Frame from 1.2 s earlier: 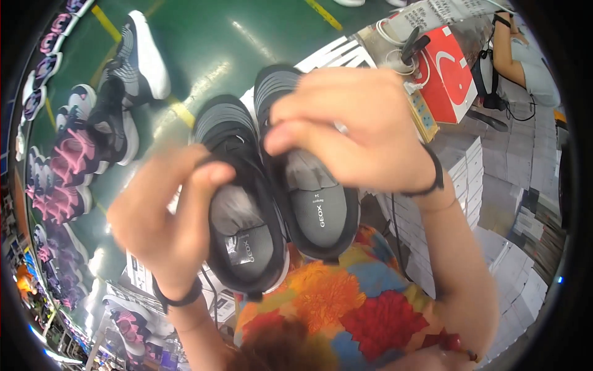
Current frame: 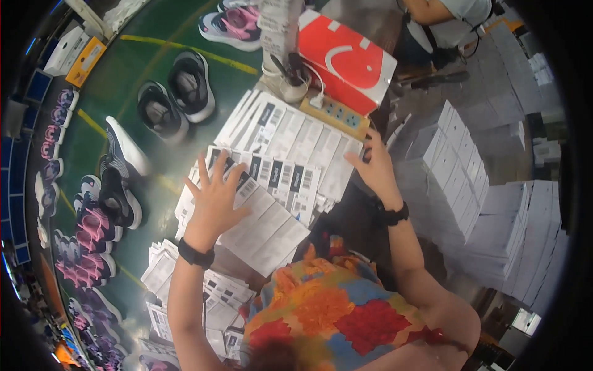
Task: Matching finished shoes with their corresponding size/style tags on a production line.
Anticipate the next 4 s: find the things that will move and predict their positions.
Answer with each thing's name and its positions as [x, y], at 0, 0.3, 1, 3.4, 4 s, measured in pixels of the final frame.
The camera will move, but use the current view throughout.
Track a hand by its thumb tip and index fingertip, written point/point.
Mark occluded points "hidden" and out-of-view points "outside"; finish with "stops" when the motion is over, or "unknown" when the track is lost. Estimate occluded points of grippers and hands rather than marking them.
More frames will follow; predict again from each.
white barcode label sheet: [304, 146] [299, 159] [237, 122] [242, 153] [243, 148]
left hand: [250, 211]/[244, 166] [290, 205]/[286, 170] [256, 149]/[245, 140] [280, 179]/[265, 149] [271, 155]/[263, 143]
right hand: [349, 154]/[364, 134] [346, 164]/[360, 148] [338, 178]/[350, 161] [290, 160]/[282, 145] [304, 221]/[322, 212]

